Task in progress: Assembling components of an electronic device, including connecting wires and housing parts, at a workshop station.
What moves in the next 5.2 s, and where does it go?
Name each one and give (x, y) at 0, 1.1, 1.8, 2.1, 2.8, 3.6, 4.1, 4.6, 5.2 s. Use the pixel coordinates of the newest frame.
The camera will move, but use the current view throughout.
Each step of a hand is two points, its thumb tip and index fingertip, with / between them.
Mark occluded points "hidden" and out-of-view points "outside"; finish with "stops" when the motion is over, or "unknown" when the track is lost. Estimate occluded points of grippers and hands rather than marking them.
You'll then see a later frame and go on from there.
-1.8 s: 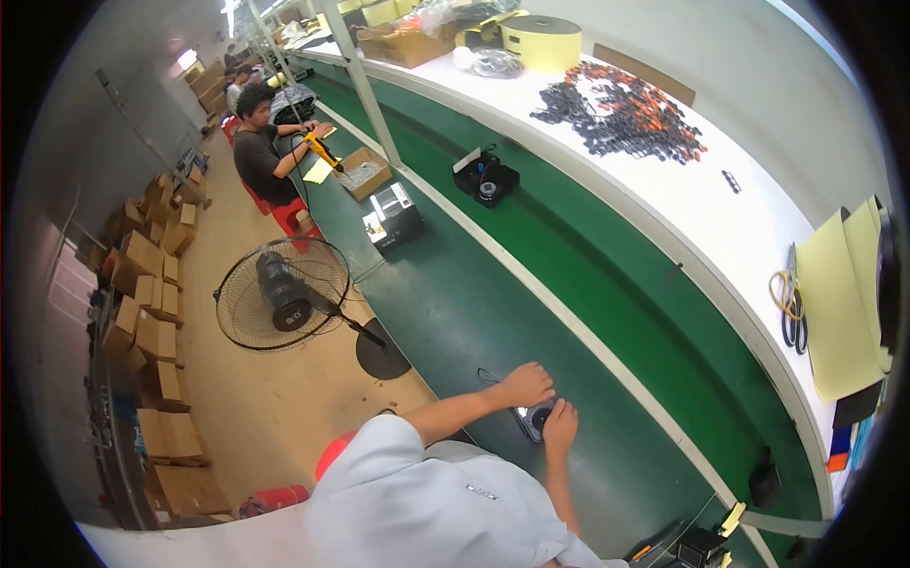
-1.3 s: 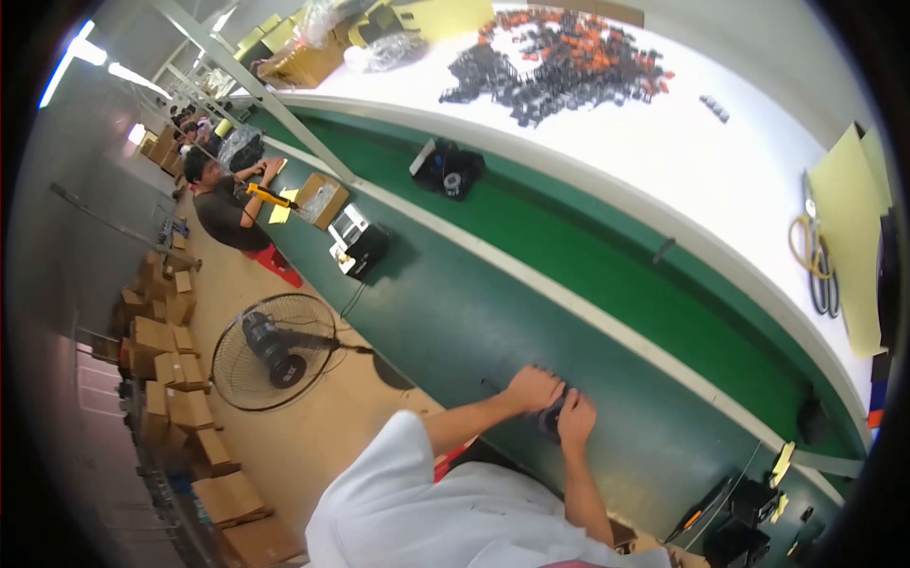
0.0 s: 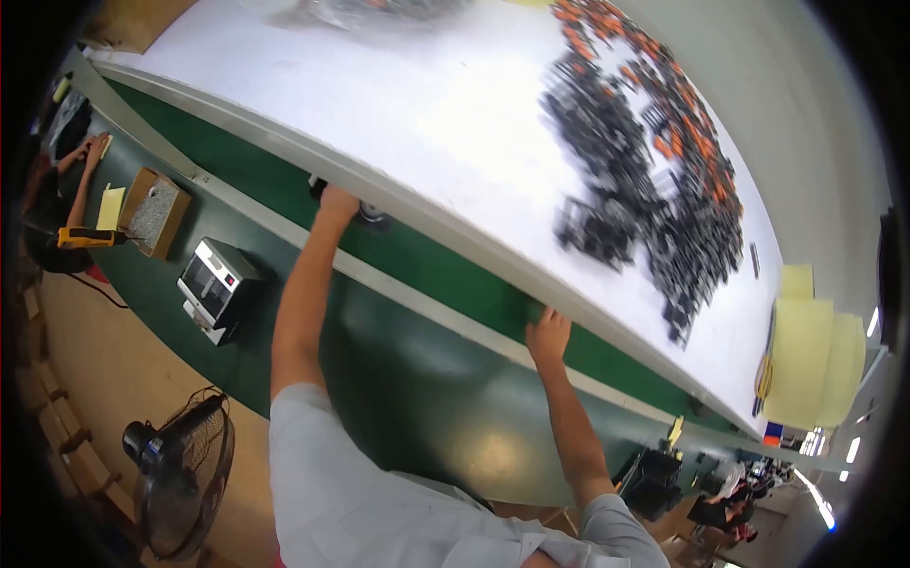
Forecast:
black portable speaker with strap: (540, 311) (599, 403) stops
gray twin-driver speaker front housing: (370, 213) (527, 465) (514, 469) (505, 468) (501, 467) stops
black speaker rear housing with circuit board: (326, 189) (495, 465) (491, 472) (481, 478) (477, 481) (477, 487) (477, 477) stops
left hand: (358, 189)/(359, 181) (494, 465)/(488, 463) (484, 435)/(493, 427) (479, 441)/(481, 430) (483, 441)/(480, 431) unknown
right hand: (530, 325)/(546, 302) (541, 454)/(522, 443) (512, 460)/(532, 446) (490, 464)/(529, 449) (486, 465)/(523, 450) (480, 464)/(518, 445) (478, 464)/(512, 443) stops

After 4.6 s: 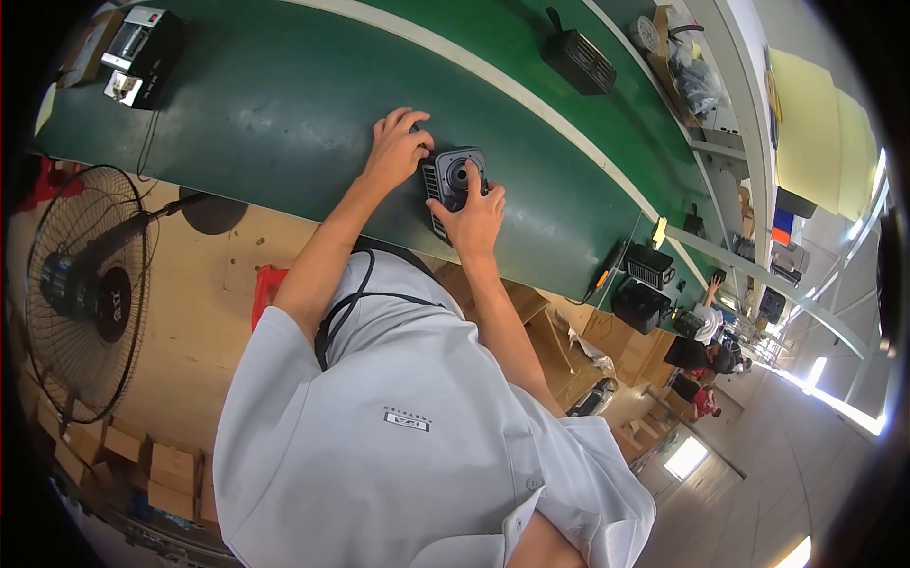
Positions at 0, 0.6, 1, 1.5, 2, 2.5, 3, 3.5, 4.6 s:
gray twin-driver speaker front housing: (459, 186) (456, 185) (453, 185) (454, 184) (455, 183) (449, 181) (448, 181) (447, 182) (437, 183)
left hand: (424, 153)/(429, 147) (415, 153)/(422, 150) (412, 152)/(420, 148) (417, 152)/(421, 151) (416, 157)/(416, 158) (409, 161)/(409, 157) (412, 159)/(413, 155) (406, 163)/(407, 161) (392, 176)/(397, 163)

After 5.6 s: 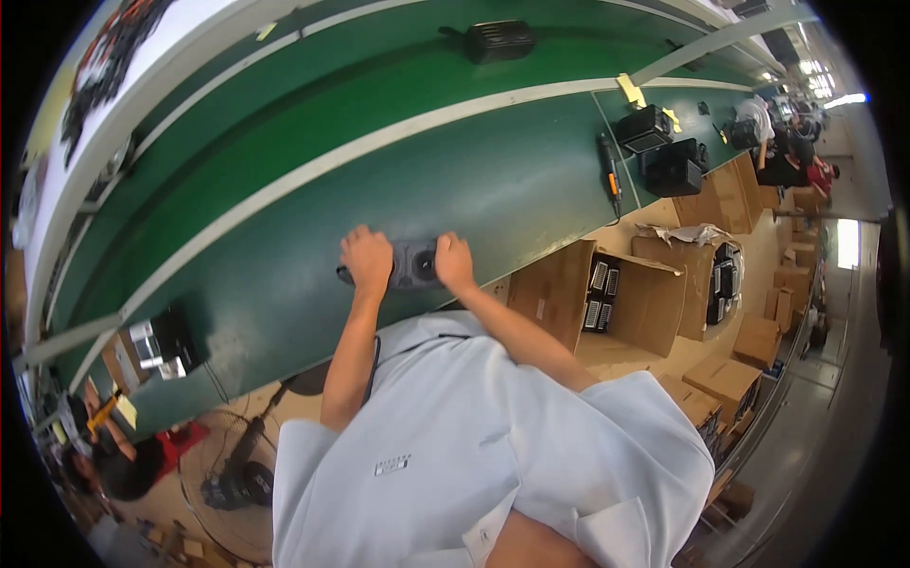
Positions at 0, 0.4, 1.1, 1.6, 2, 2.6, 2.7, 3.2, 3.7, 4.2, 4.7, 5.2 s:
gray twin-driver speaker front housing: (408, 264) (408, 275) (394, 259) (397, 268) (402, 264) (390, 264) (396, 253) (412, 249) (406, 242) (411, 251) (404, 240) (397, 268)
black speaker rear housing with circuit board: (408, 280) (407, 285) (398, 270) (400, 279) (404, 276) (388, 274) (390, 265) (417, 258) (414, 251) (418, 260) (404, 246) (401, 277)
left hand: (374, 236)/(365, 234) (368, 248)/(364, 250) (366, 244)/(365, 253) (367, 247)/(365, 253) (370, 254)/(370, 261) (384, 277)/(386, 288) (393, 274)/(400, 285) (382, 223)/(374, 226) (370, 230)/(365, 238) (383, 239)/(370, 241) (395, 266)/(393, 281) (375, 252)/(366, 254)
right hand: (440, 236)/(439, 238) (440, 248)/(437, 252) (417, 231)/(422, 219) (419, 239)/(422, 233) (421, 242)/(427, 232) (361, 227)/(379, 195) (370, 215)/(375, 190) (444, 245)/(445, 250) (415, 205)/(418, 197) (420, 219)/(424, 215) (422, 212)/(423, 216) (400, 228)/(409, 235)

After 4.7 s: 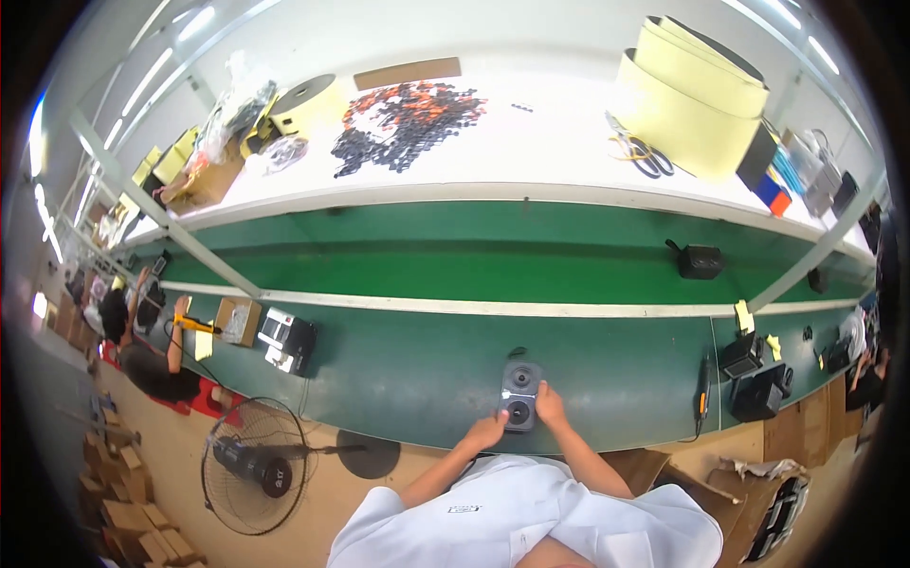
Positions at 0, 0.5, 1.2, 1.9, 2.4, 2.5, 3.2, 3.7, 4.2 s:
gray twin-driver speaker front housing: (519, 395) (505, 411) (508, 408) (509, 412) (512, 420) (511, 423) (504, 419) (523, 414) (505, 383)
black speaker rear housing with circuit board: (518, 399) (503, 419) (508, 417) (509, 422) (510, 434) (509, 436) (502, 426) (518, 414) (500, 383)
left hand: (503, 409)/(493, 422) (495, 390)/(487, 389) (497, 385)/(490, 391) (482, 384)/(483, 397) (487, 391)/(488, 404) (488, 394)/(488, 406) (499, 393)/(486, 400) (512, 400)/(500, 391) (490, 385)/(473, 351)
right hand: (543, 379)/(542, 384) (522, 383)/(525, 392) (526, 392)/(529, 399) (532, 383)/(539, 388) (535, 393)/(539, 397) (534, 397)/(538, 400) (559, 413)/(556, 419) (539, 413)/(519, 420) (540, 410)/(520, 415)

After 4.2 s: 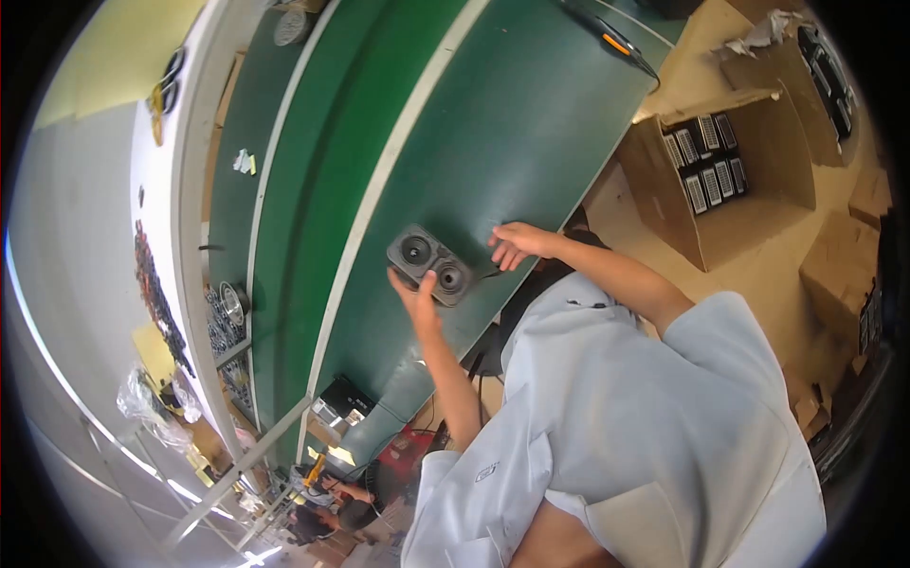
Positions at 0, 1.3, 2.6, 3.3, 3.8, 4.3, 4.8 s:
gray twin-driver speaker front housing: (431, 266) (530, 150) stops
black speaker rear housing with circuit board: (431, 268) (541, 157) stops
black speaker with solar panel: hidden hidden (630, 164) (735, 178) (677, 305) (639, 296) (663, 311)
left hand: (431, 274)/(395, 266) (421, 267)/(411, 252) (533, 134)/(505, 124) (616, 123)/(591, 92) (678, 329)/(705, 241) (636, 314)/(659, 232) (626, 353)/(672, 283)
right hand: (492, 230)/(489, 248) (670, 223)/(689, 214) (621, 168)/(641, 154) (752, 189)/(749, 177) (703, 284)/(713, 243) (660, 273)/(670, 228) (663, 347)/(718, 278)

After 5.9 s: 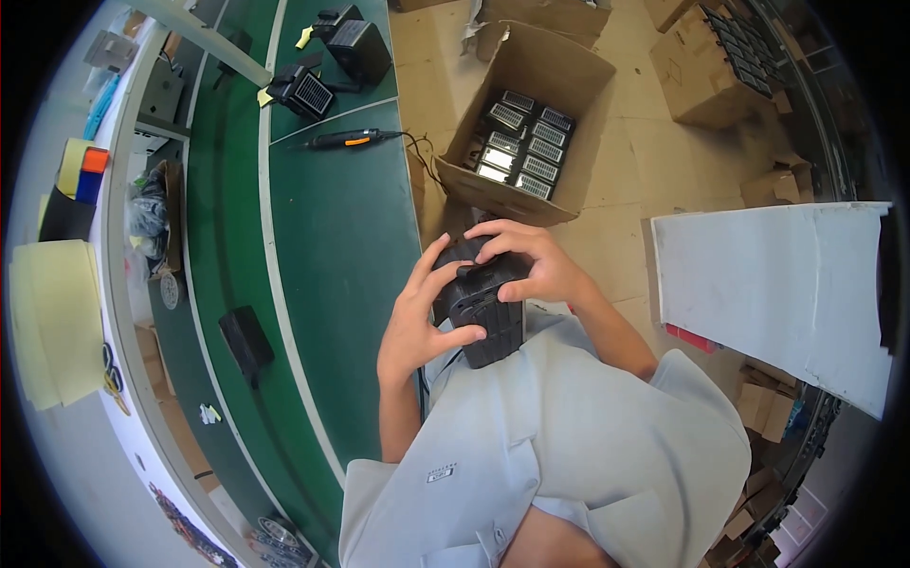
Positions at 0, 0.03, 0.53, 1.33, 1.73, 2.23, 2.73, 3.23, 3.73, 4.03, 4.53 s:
left hand: (487, 335)/(467, 267) (487, 335)/(467, 266) (491, 332)/(476, 274) (487, 325)/(466, 263) (484, 321)/(464, 258) (481, 317)/(458, 254) (483, 333)/(465, 267) (487, 326)/(466, 262) (486, 326)/(463, 259) (486, 324)/(462, 257) (482, 313)/(459, 248)
right hand: (497, 302)/(484, 261) (497, 301)/(484, 260) (518, 308)/(494, 265) (503, 295)/(486, 257) (500, 289)/(482, 251) (492, 283)/(477, 249) (501, 306)/(479, 261) (501, 292)/(484, 254) (498, 289)/(481, 253) (495, 287)/(479, 250) (463, 289)/(455, 223)

